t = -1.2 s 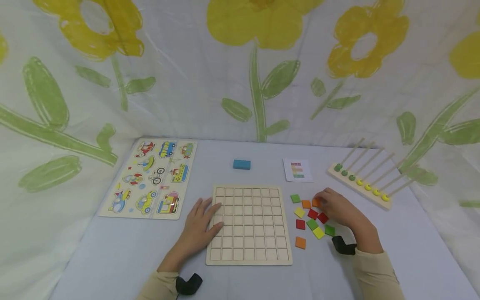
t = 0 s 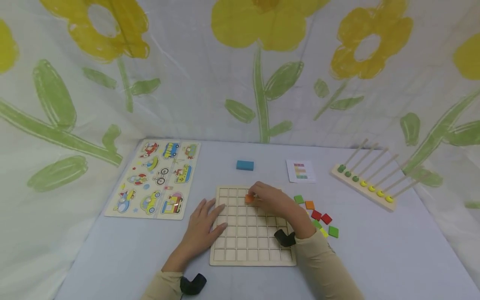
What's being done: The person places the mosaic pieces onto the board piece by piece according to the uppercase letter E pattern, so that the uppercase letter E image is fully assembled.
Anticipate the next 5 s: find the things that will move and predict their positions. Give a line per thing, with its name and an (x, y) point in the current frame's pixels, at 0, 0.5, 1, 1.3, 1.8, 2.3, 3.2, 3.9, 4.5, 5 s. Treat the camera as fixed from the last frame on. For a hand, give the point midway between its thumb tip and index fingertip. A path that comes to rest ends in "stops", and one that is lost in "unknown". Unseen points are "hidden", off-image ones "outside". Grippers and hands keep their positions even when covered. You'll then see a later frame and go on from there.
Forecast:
orange square tile: (310, 205) (310, 205) (310, 205) (310, 205) (310, 205) (309, 204) (309, 202) (298, 196) (261, 198) (251, 200)
right hand: (247, 201) (240, 201) (239, 202) (240, 202) (236, 203) (274, 197) (306, 205) (295, 199) (258, 201) (248, 202)

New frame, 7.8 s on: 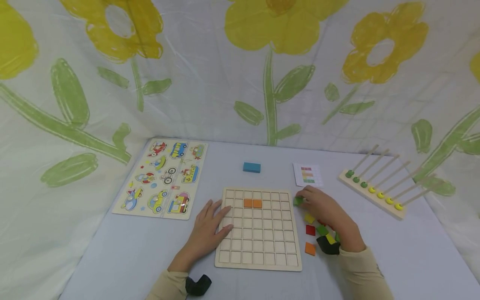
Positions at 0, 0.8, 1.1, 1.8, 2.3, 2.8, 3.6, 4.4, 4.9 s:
green square tile: (298, 201) (271, 203) (267, 205) stops
red square tile: (323, 219) (323, 219) (323, 219) (323, 219) (323, 219) (322, 219) (322, 215) (274, 205) (251, 212)
right hand: (295, 203) (269, 206) (265, 207) (266, 205) (304, 210) (320, 222) (318, 219) (271, 210) (248, 216)

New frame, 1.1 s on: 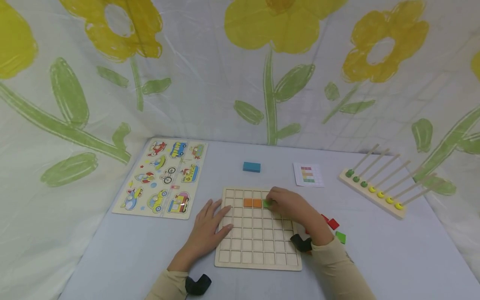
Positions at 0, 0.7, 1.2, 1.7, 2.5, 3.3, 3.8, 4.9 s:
red square tile: (324, 217) (324, 217) (323, 218) (322, 219) (322, 215) (274, 204) (251, 212) (247, 212)
right hand: (265, 206) (265, 205) (304, 209) (320, 221) (318, 219) (271, 209) (247, 215) (254, 214)

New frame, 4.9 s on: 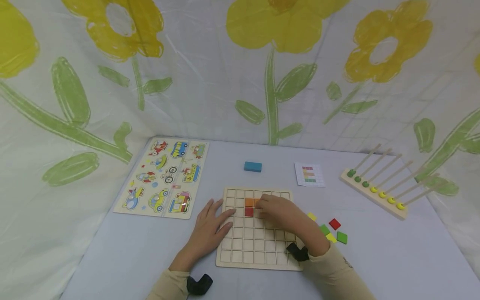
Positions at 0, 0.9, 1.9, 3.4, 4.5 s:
yellow square tile: (331, 238) (331, 238) (330, 235) (252, 223) (248, 223)
right hand: (256, 214) (322, 232) (326, 239) (251, 225) (246, 225)

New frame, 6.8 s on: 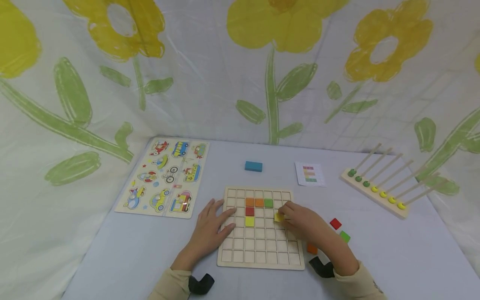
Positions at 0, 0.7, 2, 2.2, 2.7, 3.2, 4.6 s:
yellow square tile: (278, 217) (262, 220) stops
red square tile: (335, 223) (335, 223) (335, 223) (335, 223) (335, 223) (333, 221) (298, 212)
right hand: (276, 221) (259, 224) (261, 224) (275, 221) (318, 223) (325, 223) (296, 216)

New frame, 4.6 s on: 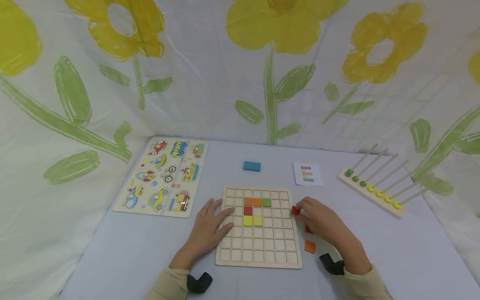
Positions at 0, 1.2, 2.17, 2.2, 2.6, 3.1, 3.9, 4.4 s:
red square tile: (295, 211) (268, 220) stops
green square tile: (320, 226) (320, 226) (320, 226) (320, 226) (320, 225) (319, 224) (316, 219) (287, 221)
right hand: (294, 216) (267, 224) (265, 224) (265, 224) (289, 219) (314, 226) (313, 223) (284, 226)

